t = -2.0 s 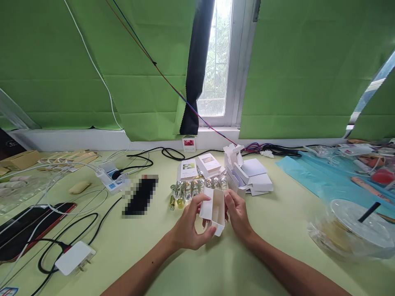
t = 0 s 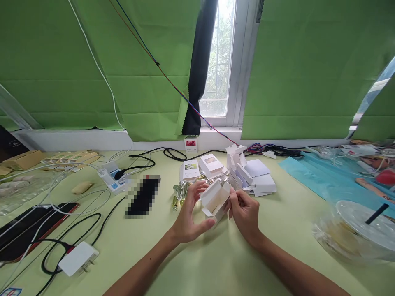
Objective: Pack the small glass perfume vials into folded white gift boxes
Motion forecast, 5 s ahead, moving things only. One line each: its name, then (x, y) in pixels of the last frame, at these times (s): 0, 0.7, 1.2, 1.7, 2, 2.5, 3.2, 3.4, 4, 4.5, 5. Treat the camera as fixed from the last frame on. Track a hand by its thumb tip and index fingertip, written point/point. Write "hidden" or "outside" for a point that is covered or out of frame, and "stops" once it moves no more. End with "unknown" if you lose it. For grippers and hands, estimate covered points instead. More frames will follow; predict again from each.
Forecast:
flat white cardboard box blank: (257, 169) (257, 169) (257, 169) (257, 169) (257, 169) (257, 169) (255, 168) (255, 167) (262, 172) (266, 172) (276, 175)
left hand: (214, 217)/(205, 184) (210, 202)/(203, 181) (210, 202)/(200, 179) (203, 203)/(191, 186) (217, 230)/(218, 227) (227, 245)/(222, 247) (225, 248)/(219, 249) (225, 247)/(218, 250) (224, 246)/(220, 250) (225, 246)/(218, 249) (225, 244)/(216, 249)
right hand: (230, 190)/(230, 207) (230, 195)/(227, 186) (228, 200)/(224, 196) (239, 198)/(236, 196) (275, 179)/(273, 176) (252, 170)/(262, 162) (251, 174)/(259, 166) (250, 173)/(259, 165) (260, 165)/(270, 160) (266, 164)/(283, 159) (275, 162)/(304, 155)

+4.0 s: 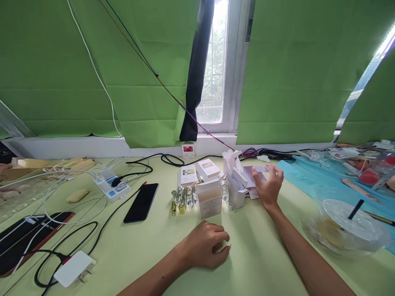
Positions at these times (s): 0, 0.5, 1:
flat white cardboard box blank: (255, 174) (258, 174) (264, 176)
right hand: (254, 169)/(264, 164) (260, 168)/(275, 162) (267, 166)/(292, 159)

